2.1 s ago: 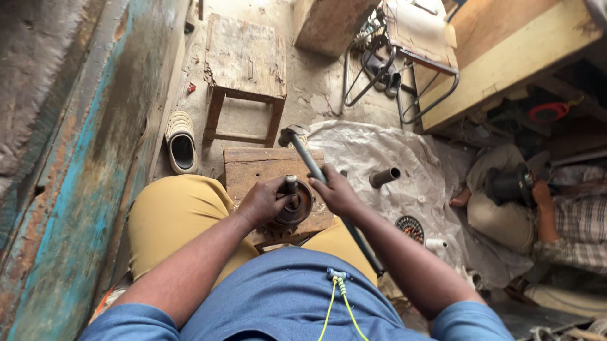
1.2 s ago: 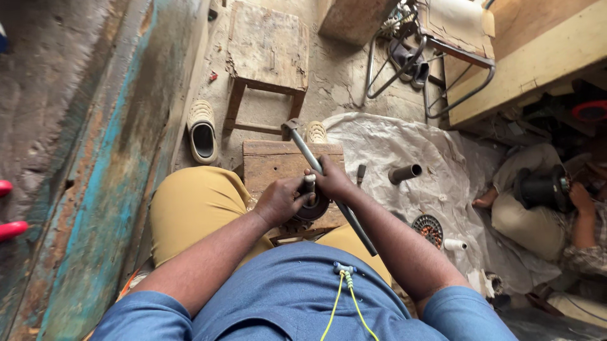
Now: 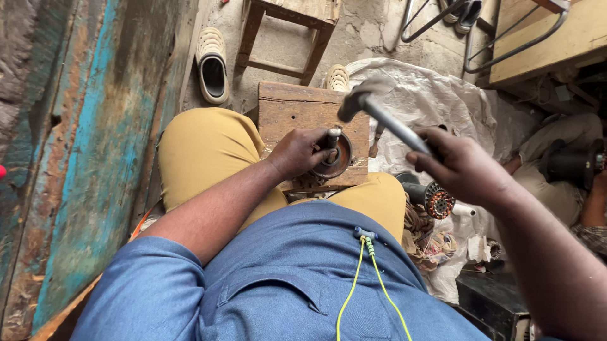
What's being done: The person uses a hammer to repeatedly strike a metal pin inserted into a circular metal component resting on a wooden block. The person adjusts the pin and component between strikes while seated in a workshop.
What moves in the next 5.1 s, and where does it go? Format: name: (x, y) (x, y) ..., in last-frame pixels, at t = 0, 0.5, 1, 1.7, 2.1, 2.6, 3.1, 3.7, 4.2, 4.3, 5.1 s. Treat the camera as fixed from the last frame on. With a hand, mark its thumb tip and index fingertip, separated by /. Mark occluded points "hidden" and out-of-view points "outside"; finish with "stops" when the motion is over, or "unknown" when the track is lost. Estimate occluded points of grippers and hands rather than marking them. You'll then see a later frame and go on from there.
claw hammer with grey handle: (398, 131) (395, 141) (390, 150) (394, 154) (391, 164) (399, 168) (398, 171) (355, 136) (352, 141) (351, 140) (356, 141)
round finned metal motor cover: (329, 159) (329, 159) (329, 159) (329, 159) (329, 159) (329, 159) (329, 159) (326, 166) (327, 171) stops
right hand: (409, 158)/(410, 145) (402, 166)/(404, 145) (399, 174)/(401, 150) (403, 179)/(406, 158) (400, 191)/(399, 173) (404, 193)/(402, 176) (401, 194)/(400, 182) (340, 132)/(341, 127) (334, 140)/(338, 132) (336, 143)/(339, 132) (341, 143)/(345, 136)

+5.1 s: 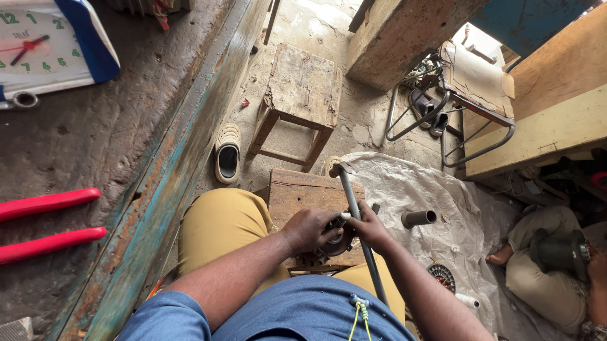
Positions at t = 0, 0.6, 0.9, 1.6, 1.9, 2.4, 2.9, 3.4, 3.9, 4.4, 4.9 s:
claw hammer with grey handle: (357, 216) (358, 221) (358, 221) (361, 220) (391, 232) (396, 241) (392, 242) (392, 241) (391, 243) (390, 243) (387, 247)
right hand: (344, 217)/(347, 211) (346, 223)/(348, 216) (346, 225)/(349, 217) (351, 225)/(352, 219) (387, 246)/(385, 237) (397, 261)/(395, 244) (392, 261)/(393, 244) (393, 260)/(393, 243) (390, 260)/(390, 243) (389, 261)/(388, 242) (388, 264)/(384, 243)

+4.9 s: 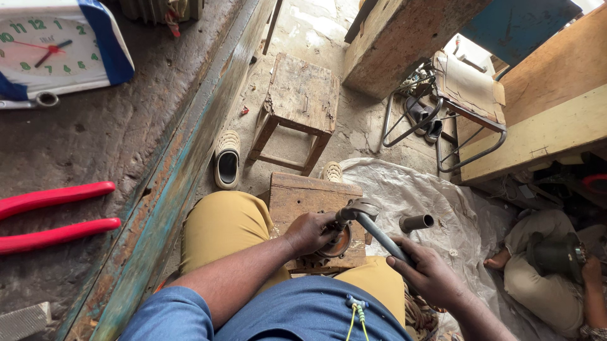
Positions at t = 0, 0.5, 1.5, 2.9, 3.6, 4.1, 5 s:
claw hammer with grey handle: (387, 243) (387, 243) (384, 243) (386, 246) (365, 213) (351, 215) (348, 217)
right hand: (388, 260)/(384, 240) (389, 261)/(386, 243) (385, 261)/(385, 243) (387, 263)/(387, 245) (353, 207)/(352, 203) (333, 209)/(337, 206) (328, 207)/(332, 205)

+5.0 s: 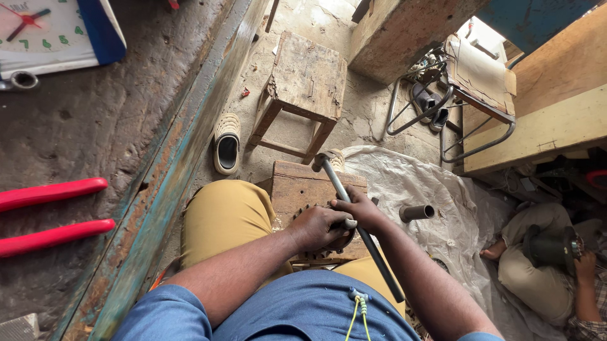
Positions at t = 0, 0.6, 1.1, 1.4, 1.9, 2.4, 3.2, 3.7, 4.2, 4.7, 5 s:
claw hammer with grey handle: (352, 212) (368, 212) (401, 243) (397, 243) (399, 242) (398, 242) (400, 246) stops
right hand: (332, 202)/(336, 199) (353, 205)/(356, 202) (401, 263)/(404, 246) (400, 262)/(397, 239) (398, 262)/(397, 243) (397, 260)/(396, 243) (396, 261)/(398, 249) (396, 264)/(396, 249) (394, 262)/(394, 250) stops

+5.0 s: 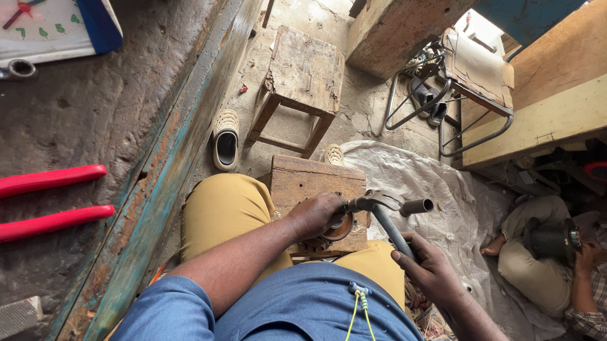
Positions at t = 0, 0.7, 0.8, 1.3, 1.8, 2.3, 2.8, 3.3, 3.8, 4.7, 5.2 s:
claw hammer with grey handle: (397, 238) (395, 239) (394, 235) (375, 207) (350, 196) (358, 201) (364, 206) (390, 204) (398, 230) (395, 226) (391, 229)
right hand: (393, 254)/(393, 243) (392, 254)/(391, 243) (390, 250)/(390, 240) (357, 194)/(362, 195) (330, 191)/(341, 186) (338, 190)/(348, 187) (348, 196)/(353, 191) (380, 211)/(383, 207) (394, 244)/(393, 232) (390, 240)/(390, 229) (387, 242)/(388, 237)

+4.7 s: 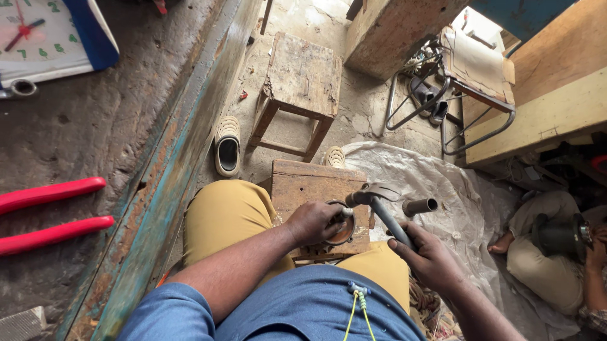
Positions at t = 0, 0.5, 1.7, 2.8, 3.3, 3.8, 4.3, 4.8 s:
claw hammer with grey handle: (396, 229) (392, 233) (391, 230) (389, 233) (389, 234) (396, 228) (374, 209) (365, 216)
right hand: (390, 244)/(391, 233) (387, 246)/(389, 240) (386, 244)/(387, 234) (386, 249)/(385, 238) (387, 251)/(387, 239) (387, 234)/(391, 235) (355, 197)/(362, 200) (347, 203)/(351, 205)

